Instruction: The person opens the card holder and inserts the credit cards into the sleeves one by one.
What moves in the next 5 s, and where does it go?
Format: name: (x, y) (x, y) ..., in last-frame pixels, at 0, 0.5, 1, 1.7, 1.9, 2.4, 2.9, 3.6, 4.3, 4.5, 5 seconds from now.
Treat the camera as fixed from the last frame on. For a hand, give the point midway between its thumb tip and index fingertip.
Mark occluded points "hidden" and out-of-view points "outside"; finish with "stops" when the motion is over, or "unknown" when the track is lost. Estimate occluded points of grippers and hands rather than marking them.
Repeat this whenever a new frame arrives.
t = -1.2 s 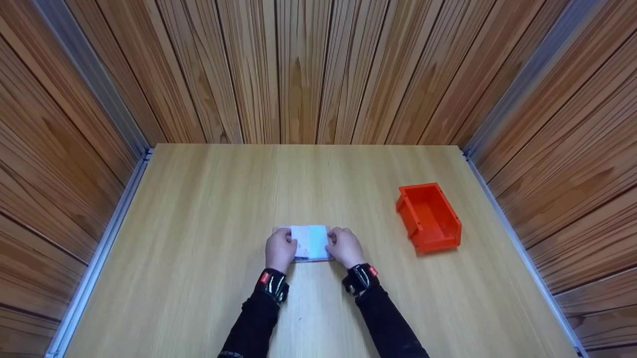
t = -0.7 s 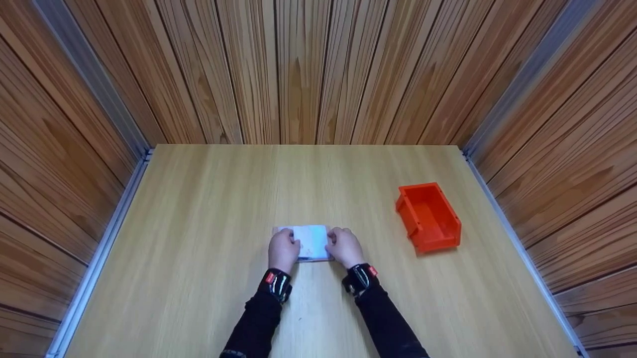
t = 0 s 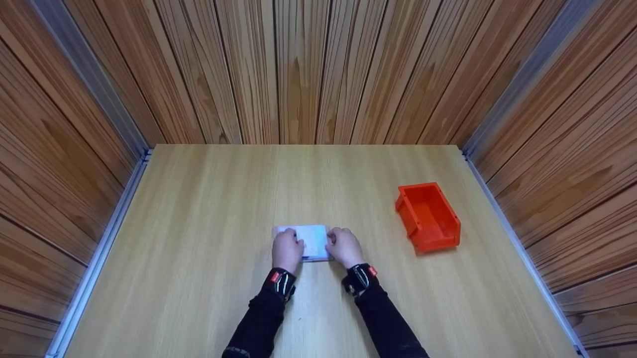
left hand: (304, 240) (309, 241) (312, 241) (312, 246) (311, 245) (303, 242) (290, 239) (279, 244) (279, 246) (278, 246) (280, 238)
right hand: (333, 241) (333, 241) (334, 241) (334, 242) (334, 242) (339, 235) (347, 233) (351, 238) stops

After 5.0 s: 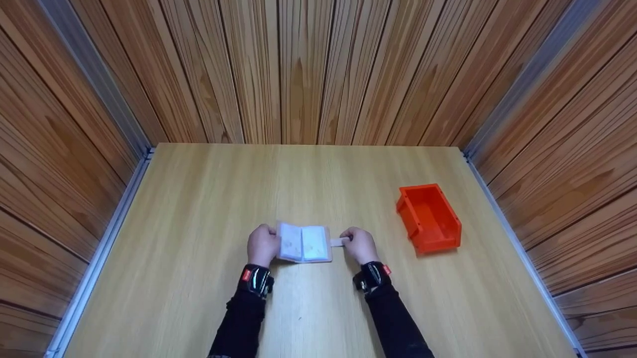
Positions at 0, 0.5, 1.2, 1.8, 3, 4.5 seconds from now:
left hand: (281, 237) (300, 231) (316, 239) (311, 245) stops
right hand: (348, 240) (346, 241) (347, 241) (347, 241) (347, 236) (322, 241)

